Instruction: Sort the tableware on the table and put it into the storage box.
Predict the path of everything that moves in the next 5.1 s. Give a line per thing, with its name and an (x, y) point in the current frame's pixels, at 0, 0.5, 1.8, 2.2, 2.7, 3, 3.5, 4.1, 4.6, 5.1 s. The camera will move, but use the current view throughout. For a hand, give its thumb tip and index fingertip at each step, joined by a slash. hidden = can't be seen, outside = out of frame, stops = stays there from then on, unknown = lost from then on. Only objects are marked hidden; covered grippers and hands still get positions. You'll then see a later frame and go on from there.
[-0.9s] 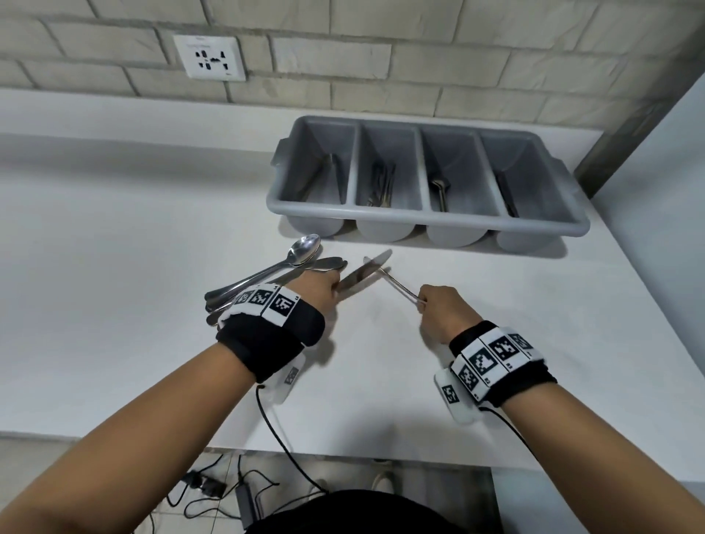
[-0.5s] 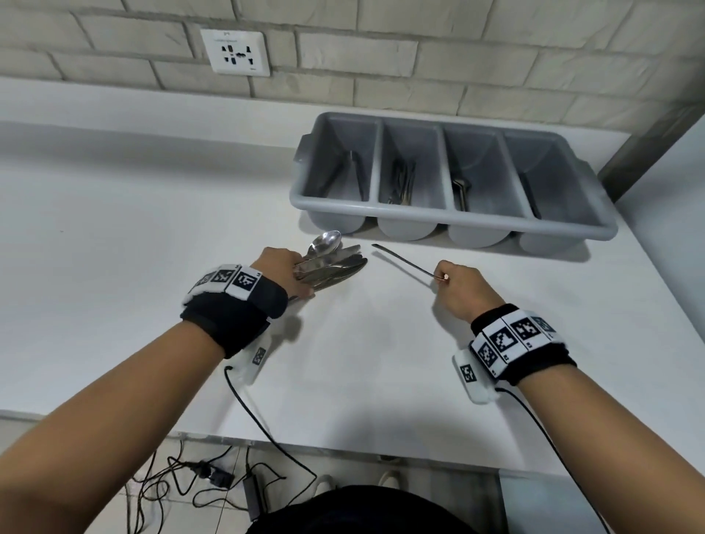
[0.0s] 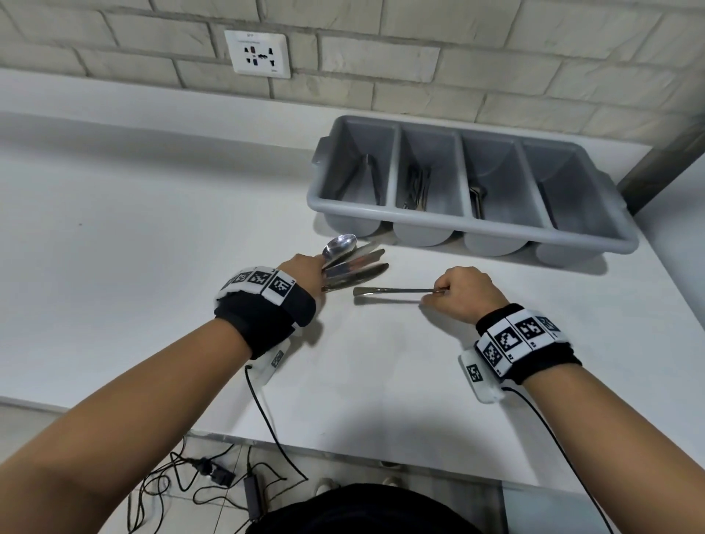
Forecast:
metal fork: (403, 291) (397, 297) (403, 254) (445, 196) (431, 167) hidden hidden hidden hidden hidden
bunch of table knives: (336, 275) (326, 284) (337, 275) (389, 232) (384, 168) (391, 161) (478, 136) (592, 155) (587, 181) (565, 195)
bunch of metal spoons: (327, 254) (327, 254) (327, 254) (327, 254) (327, 254) (327, 254) hidden hidden (335, 254) (379, 262)
left hand: (319, 275)/(322, 269) (317, 305)/(312, 286) (311, 287)/(312, 287) (367, 247)/(365, 265) (381, 188)/(389, 201) (395, 176)/(406, 189) (475, 161)/(486, 165) (518, 171)/(509, 180) (340, 296)/(320, 289) (359, 267)/(358, 272)
right hand: (427, 299)/(450, 310) (422, 302)/(441, 309) (422, 262)/(426, 265) (478, 226)/(460, 222) (460, 190)/(447, 182) (438, 186)/(439, 180) (443, 200)/(449, 200) (563, 192)/(558, 193) (579, 205)/(583, 211) (569, 216)/(575, 221)

